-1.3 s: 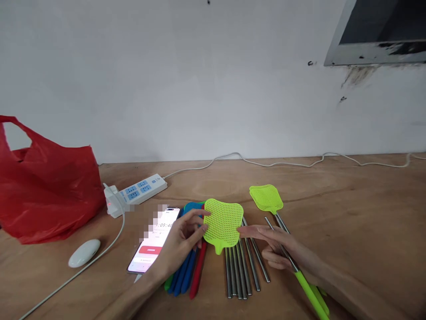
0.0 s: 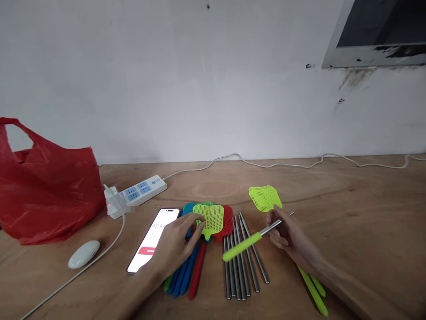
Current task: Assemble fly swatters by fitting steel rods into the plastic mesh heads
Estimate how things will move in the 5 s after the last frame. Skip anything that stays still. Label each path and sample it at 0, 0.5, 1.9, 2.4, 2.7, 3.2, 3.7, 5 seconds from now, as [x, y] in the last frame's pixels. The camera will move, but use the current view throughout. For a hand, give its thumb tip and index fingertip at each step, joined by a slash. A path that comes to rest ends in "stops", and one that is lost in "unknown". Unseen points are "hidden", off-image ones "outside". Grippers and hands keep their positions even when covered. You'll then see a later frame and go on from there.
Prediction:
telescopic steel rod: [276, 224] [256, 234] [278, 238] [277, 242] [277, 242] [277, 244] [266, 241] [239, 249]
lime green handle grip: [242, 246] [215, 242] [199, 260] [207, 269] [206, 269] [201, 275] [199, 277] [207, 259]
left hand: [204, 224]/[205, 223] [216, 247]/[217, 243] [220, 240]/[214, 255] [225, 276]/[223, 249] [222, 293]/[222, 266] [215, 282]/[211, 278] [219, 262]/[212, 269] [221, 254]/[215, 261]
right hand: [272, 206]/[268, 223] [254, 231]/[249, 231] [280, 208]/[282, 223] [277, 209]/[279, 224] [276, 210]/[279, 223] [276, 211]/[279, 224] [272, 210]/[269, 225] [254, 247]/[259, 265]

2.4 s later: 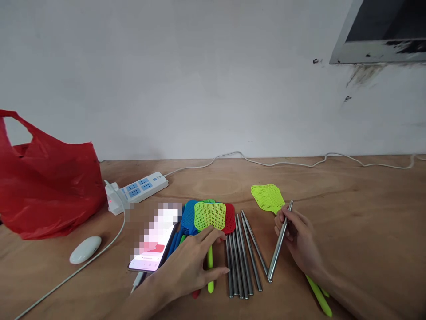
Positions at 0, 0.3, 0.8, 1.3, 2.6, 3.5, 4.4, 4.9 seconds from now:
telescopic steel rod: [280, 241] [280, 241] [280, 243] [270, 240] [243, 248] [244, 271] [236, 262] [251, 256]
lime green handle grip: [210, 268] [209, 268] [204, 274] [202, 276] [211, 259] stops
left hand: [227, 274]/[225, 247] [224, 291]/[224, 264] [217, 280]/[213, 276] [221, 260]/[214, 267] [223, 252]/[217, 259] [214, 278]/[208, 290] [196, 272]/[190, 283] [225, 281]/[222, 287]
right hand: [280, 208]/[282, 223] [280, 209]/[282, 222] [280, 209]/[282, 223] [275, 209]/[272, 223] [257, 246]/[262, 264] [269, 268]/[276, 283] [281, 258]/[274, 264] [271, 236]/[267, 244]

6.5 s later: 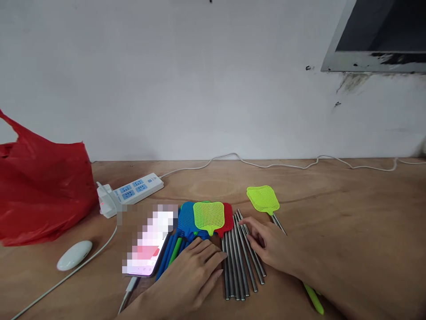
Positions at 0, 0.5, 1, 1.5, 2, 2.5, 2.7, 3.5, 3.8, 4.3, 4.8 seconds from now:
telescopic steel rod: [252, 248] [254, 257] [252, 254] stops
lime green mesh swatter head: hidden hidden hidden [267, 194] [267, 194] [267, 194] [267, 187] [247, 180] [256, 198] [278, 215] [287, 239]
telescopic steel rod: hidden hidden hidden hidden hidden hidden [278, 215] [270, 227] [256, 228] [240, 258] [233, 265]
lime green handle grip: [313, 282] [313, 282] [313, 282] [313, 282] [313, 282] [313, 282] [302, 269] [303, 290] [258, 288] [218, 289] [209, 276]
lime green mesh swatter head: [263, 198] [263, 198] [263, 198] [258, 199] [247, 200] stops
telescopic steel rod: [278, 226] [278, 226] [278, 226] [270, 229] [263, 233] stops
lime green handle grip: [313, 298] [313, 298] [313, 298] [308, 288] [287, 281] stops
left hand: [221, 270]/[229, 265] [220, 274]/[233, 261] [219, 275]/[234, 262] [220, 273]/[230, 271] [219, 274]/[229, 272] [219, 275]/[229, 273] [219, 275]/[229, 271] [220, 267]/[226, 275] [215, 246]/[222, 265] [223, 285]/[229, 276] [192, 282]/[216, 270]
right hand: [250, 237]/[239, 228] [249, 244]/[237, 239] [257, 227]/[251, 224] [271, 222]/[268, 216] [259, 221]/[257, 221] [276, 220]/[272, 212] [279, 215]/[274, 208] [259, 205]/[254, 203] [258, 223]/[250, 213] [257, 242]/[245, 240] [262, 254]/[250, 260]

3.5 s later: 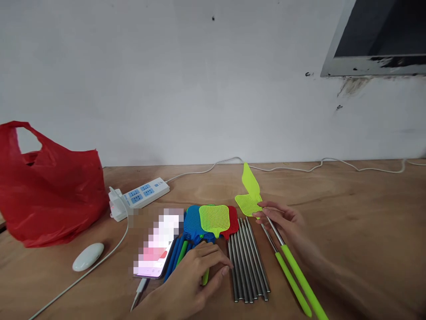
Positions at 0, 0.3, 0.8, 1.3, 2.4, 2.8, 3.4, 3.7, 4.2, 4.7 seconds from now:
lime green mesh swatter head: [251, 184] [260, 201] [282, 217] [292, 240] [299, 239] [299, 237] [301, 246] [296, 243] [312, 228] [315, 230]
telescopic steel rod: [275, 230] [261, 231] [246, 260] [240, 268] [242, 268] [241, 265] [240, 269] [239, 265] [243, 259] [239, 253]
lime green handle grip: [304, 282] [263, 282] [227, 286] [217, 275] [211, 274] [212, 273] [214, 272] [216, 268] hidden hidden
left hand: [227, 269]/[233, 277] [222, 249]/[229, 268] [230, 287]/[236, 279] [200, 285]/[223, 273] [215, 276]/[216, 279] [210, 275]/[210, 277] [214, 272]/[211, 278] [220, 271]/[217, 277] [200, 273]/[202, 267] [203, 265]/[203, 259]
right hand: [263, 208]/[258, 207] [263, 226]/[255, 216] [262, 244]/[250, 243] [268, 256]/[257, 263] [270, 262]/[263, 263] [280, 256]/[266, 261] [270, 264]/[262, 266] [257, 261]/[255, 266] [285, 253]/[278, 257] [280, 246]/[277, 256]

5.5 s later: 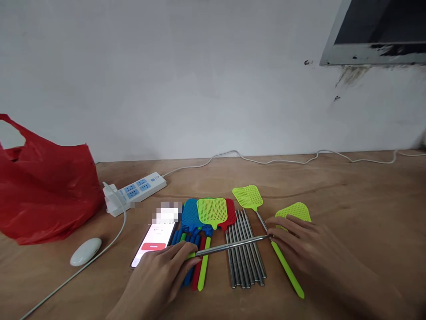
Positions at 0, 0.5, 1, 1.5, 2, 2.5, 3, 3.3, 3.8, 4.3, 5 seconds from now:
lime green mesh swatter head: [294, 216] [303, 237] [285, 248] [291, 234] [282, 212] [299, 221] [312, 201] [277, 193] [247, 191] [226, 219] [216, 226]
telescopic steel rod: [232, 245] [230, 251] [227, 257] [235, 249] [246, 242] [251, 262] [268, 272] [269, 273] [288, 262] [276, 245] [284, 248]
lime green handle grip: [190, 256] [181, 259] [199, 262] [203, 259] [222, 262] [233, 276] [194, 241] [200, 263] stops
left hand: [196, 257]/[196, 255] [186, 262]/[190, 259] [202, 266]/[204, 262] [206, 263]/[207, 268] [219, 264]/[220, 266] [218, 275]/[218, 285] [196, 242]/[188, 254] [199, 244]/[187, 251] [207, 238]/[201, 249] [206, 232]/[202, 220] [212, 244]/[216, 238]
right hand: [283, 237]/[269, 238] [291, 224]/[288, 227] [274, 236]/[272, 240] [292, 217]/[283, 226] [267, 225]/[262, 241] [272, 224]/[288, 248] [281, 215]/[298, 237] [273, 215]/[268, 216] [262, 222]/[258, 234] [256, 236]/[259, 254] [247, 237]/[254, 252]

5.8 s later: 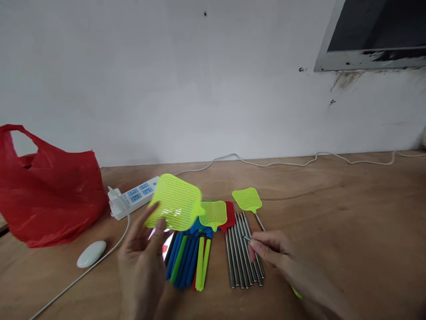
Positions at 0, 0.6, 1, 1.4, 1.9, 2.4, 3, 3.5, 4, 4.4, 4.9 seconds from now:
lime green mesh swatter head: [175, 203] [202, 211] [206, 216] stops
telescopic steel rod: [256, 244] [273, 232] [282, 243] [271, 232] [263, 232] [264, 248] [259, 248] stops
lime green mesh swatter head: [247, 199] [247, 199] [247, 199] [247, 199] [247, 199] [247, 199] [248, 199] [231, 197] [223, 207] [207, 195] [221, 216]
telescopic steel rod: [260, 223] [260, 223] [260, 223] [260, 223] hidden hidden [261, 223] [258, 211] [252, 218] [253, 218] [250, 217]
lime green handle grip: [296, 292] [296, 292] [296, 292] [296, 292] [296, 292] [296, 292] [282, 269] [294, 227] [289, 232] [296, 236] [287, 224]
left hand: [171, 221]/[159, 207] [194, 203]/[193, 194] [191, 209]/[195, 203] [195, 210]/[198, 207] [202, 216]/[205, 214] [205, 218]/[207, 218] [206, 220]/[208, 219] [199, 211]/[199, 202] [209, 215]/[209, 232] [195, 203]/[195, 217] [205, 208]/[199, 226]
right hand: [247, 241]/[257, 268] [255, 224]/[257, 240] [273, 205]/[276, 228] [268, 190]/[282, 213] [250, 204]/[249, 199] [250, 216]/[247, 210] [260, 220]/[264, 224] [260, 215]/[256, 217] [248, 219]/[246, 226] [245, 216]/[251, 226] [248, 221]/[238, 209]

